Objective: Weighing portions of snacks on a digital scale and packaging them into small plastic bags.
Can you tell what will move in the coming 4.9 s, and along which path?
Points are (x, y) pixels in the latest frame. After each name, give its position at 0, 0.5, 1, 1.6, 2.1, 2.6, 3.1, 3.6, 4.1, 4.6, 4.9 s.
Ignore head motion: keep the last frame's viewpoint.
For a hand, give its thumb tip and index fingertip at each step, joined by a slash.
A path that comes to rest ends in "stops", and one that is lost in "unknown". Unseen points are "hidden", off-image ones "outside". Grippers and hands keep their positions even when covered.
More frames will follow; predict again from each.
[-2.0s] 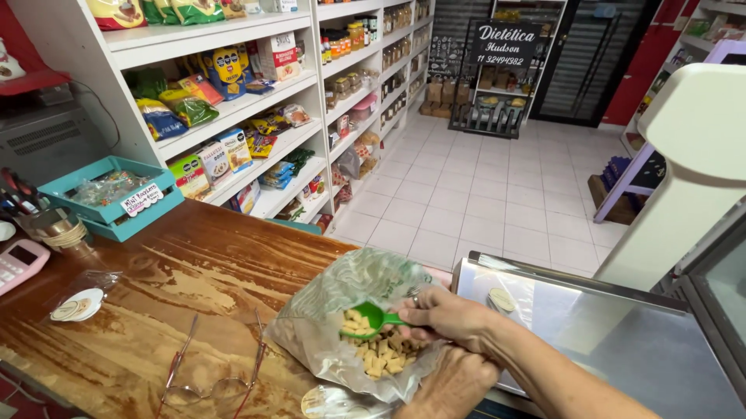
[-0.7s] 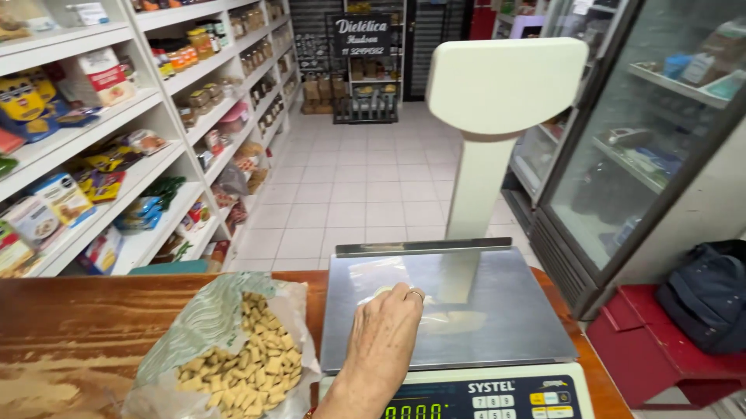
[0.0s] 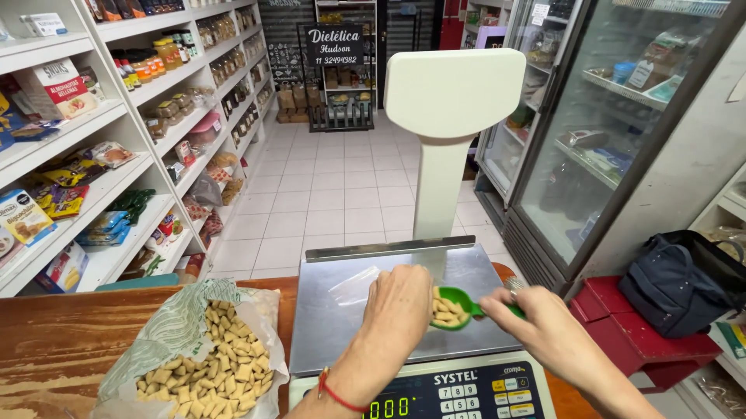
green plastic scoop: (452, 308) (428, 221) (437, 228) (539, 318) (298, 354) (464, 320) (236, 379) (204, 350) (187, 382) (196, 379) (215, 387)
small clear bag with round label: (357, 287) (408, 245) (383, 292) (377, 288) stops
large plastic bag of snacks: (198, 355) (198, 355) (198, 355) (198, 355) (166, 383) (177, 370) (193, 362) (158, 377) (145, 385) (152, 371) (152, 371)
left hand: (419, 288)/(418, 300) (401, 204)/(404, 210) (411, 200)/(410, 198) (220, 364)/(197, 289) (107, 415)/(104, 415) (161, 378)/(124, 341) (129, 404)/(110, 379) (74, 392)/(84, 381) (79, 379)/(98, 380) outside outside
right hand: (486, 302)/(494, 327) (450, 215)/(466, 237) (452, 215)/(477, 227) (546, 307)/(538, 302) (332, 363)/(330, 342) (508, 329)/(502, 324) (275, 406)/(263, 383) (231, 372)/(232, 366) (210, 387)/(211, 383) (226, 376)/(219, 387) (258, 384)/(250, 398)

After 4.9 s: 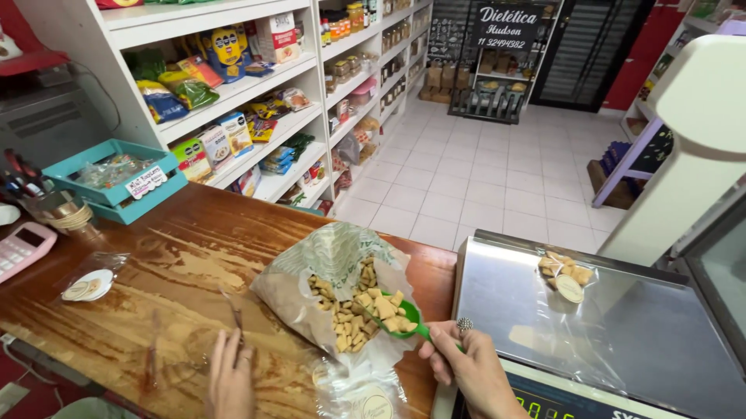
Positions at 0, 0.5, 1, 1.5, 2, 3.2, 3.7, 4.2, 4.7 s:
green plastic scoop: (397, 317) (454, 342) outside outside outside (715, 284) outside outside outside
small clear bag with round label: (568, 289) (568, 289) (582, 290) (630, 309) (648, 309) hidden (623, 288) (646, 285) outside
left hand: (251, 359)/(241, 337) (239, 310)/(242, 303) (555, 367)/(567, 364) (654, 393)/(646, 387) (682, 376)/(673, 387) (680, 229)/(687, 225) (660, 302)/(646, 302) (662, 326)/(670, 324) (708, 174)/outside
right hand: (436, 330)/(423, 338) (524, 381)/(502, 382) outside outside outside (729, 269)/(739, 291) outside outside outside

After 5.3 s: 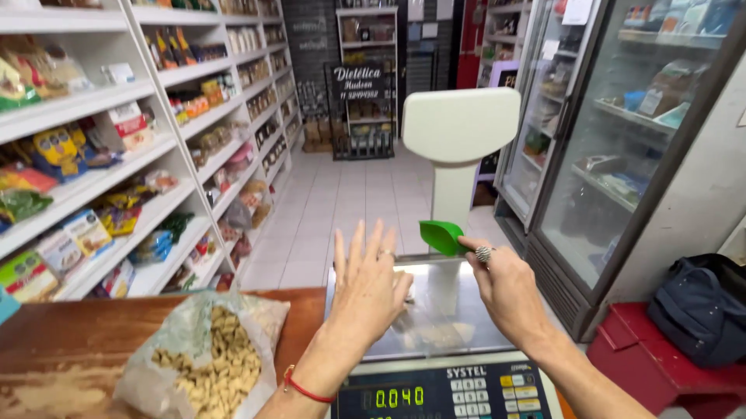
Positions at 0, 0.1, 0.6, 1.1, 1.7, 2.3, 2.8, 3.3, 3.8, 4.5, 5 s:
green plastic scoop: (443, 237) (451, 259) (504, 352) (508, 383) (495, 395) (481, 388) (473, 371) (476, 371) (477, 374) (484, 384) (489, 390)
small clear bag with round label: (410, 303) (410, 303) (395, 300) (402, 302) (403, 299) (404, 304) (396, 307) (399, 308) (391, 312) (397, 319) (401, 316)
left hand: (408, 277)/(389, 232) (397, 297)/(383, 261) (422, 346)/(423, 341) (446, 359)/(442, 361) (440, 360)/(440, 368) (448, 360)/(446, 355) (447, 360)/(446, 356) (445, 357)/(442, 351) (443, 365)/(440, 358) (443, 371)/(442, 366) (444, 375)/(442, 369)
right hand: (475, 263)/(464, 243) (484, 274)/(476, 257) (559, 373)/(549, 360) (571, 403)/(555, 392) (543, 413)/(532, 402) (522, 399)/(510, 391) (516, 381)/(505, 377) (520, 383)/(508, 377) (526, 389)/(516, 382) (536, 394)/(526, 389) (542, 406)/(533, 396)

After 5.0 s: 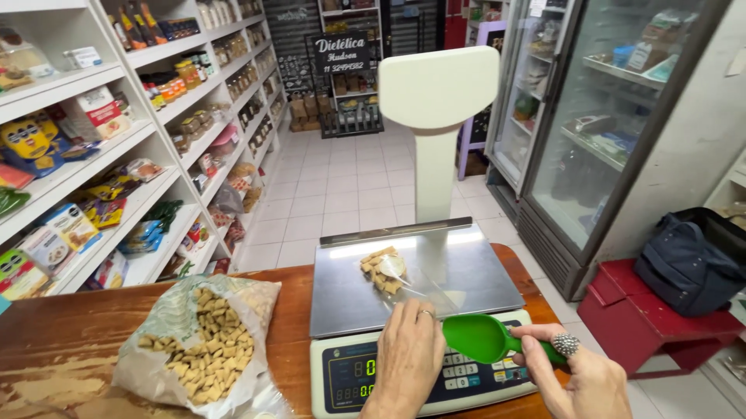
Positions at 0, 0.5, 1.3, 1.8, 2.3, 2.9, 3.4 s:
green plastic scoop: (478, 338) (504, 345) (499, 338) (490, 316) (470, 326) (220, 336) (226, 351)
small clear bag with round label: (390, 274) (394, 275) (392, 286) (393, 275) (391, 285) (393, 292) (393, 292)
large plastic bag of snacks: (198, 341) (198, 341) (198, 341) (198, 341) (198, 341) (198, 341) (172, 340)
left hand: (435, 327)/(433, 321) (437, 327)/(433, 322) (431, 315)/(426, 316) (425, 308)/(426, 305) (432, 313)/(436, 298) (192, 397)/(124, 388) (177, 367)/(156, 334)
right hand: (528, 348)/(520, 340) (554, 358)/(545, 349) (560, 352)/(548, 340) (535, 352)/(522, 338) (514, 349)/(499, 330) (251, 365)/(234, 341) (253, 368)/(239, 357)

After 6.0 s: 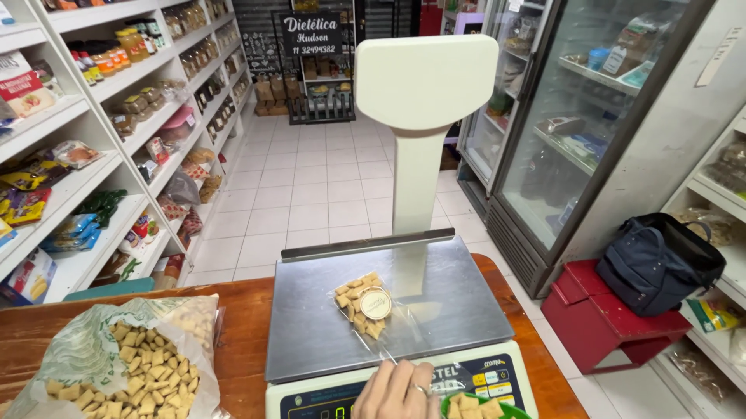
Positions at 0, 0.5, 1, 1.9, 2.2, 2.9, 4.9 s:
green plastic scoop: hidden hidden (460, 350) (548, 338) (312, 353) (170, 380) (311, 384)
small clear bag with round label: (372, 311) (376, 310) (377, 306) (397, 305) stops
large plastic bag of snacks: (126, 363) (126, 363) (126, 363) (126, 363) (126, 363) (104, 377) (175, 350)
left hand: (424, 380)/(426, 378) (419, 381)/(426, 395) (430, 344)/(430, 341) (479, 385)/(454, 332) (187, 415)/outside (136, 382)/(143, 392) unknown

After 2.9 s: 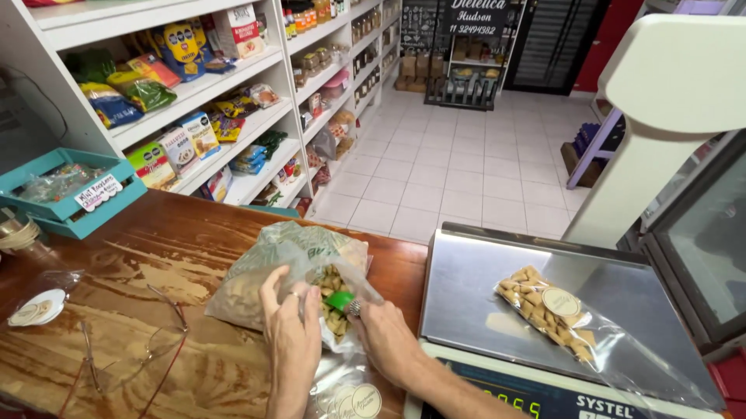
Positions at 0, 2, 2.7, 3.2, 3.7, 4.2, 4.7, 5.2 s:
green plastic scoop: (340, 301) (449, 355) outside outside (683, 340) (670, 377) (504, 375) (376, 299)
small clear bag with round label: (556, 313) (556, 313) (556, 313) (565, 314) (572, 303) (558, 305) (571, 321) (571, 321)
large plastic bag of snacks: (294, 279) (326, 276) stops
right hand: (355, 314)/(352, 319) (535, 391)/(508, 380) outside outside (732, 412)/(706, 374) outside/(701, 418) outside (374, 334)/(373, 319)

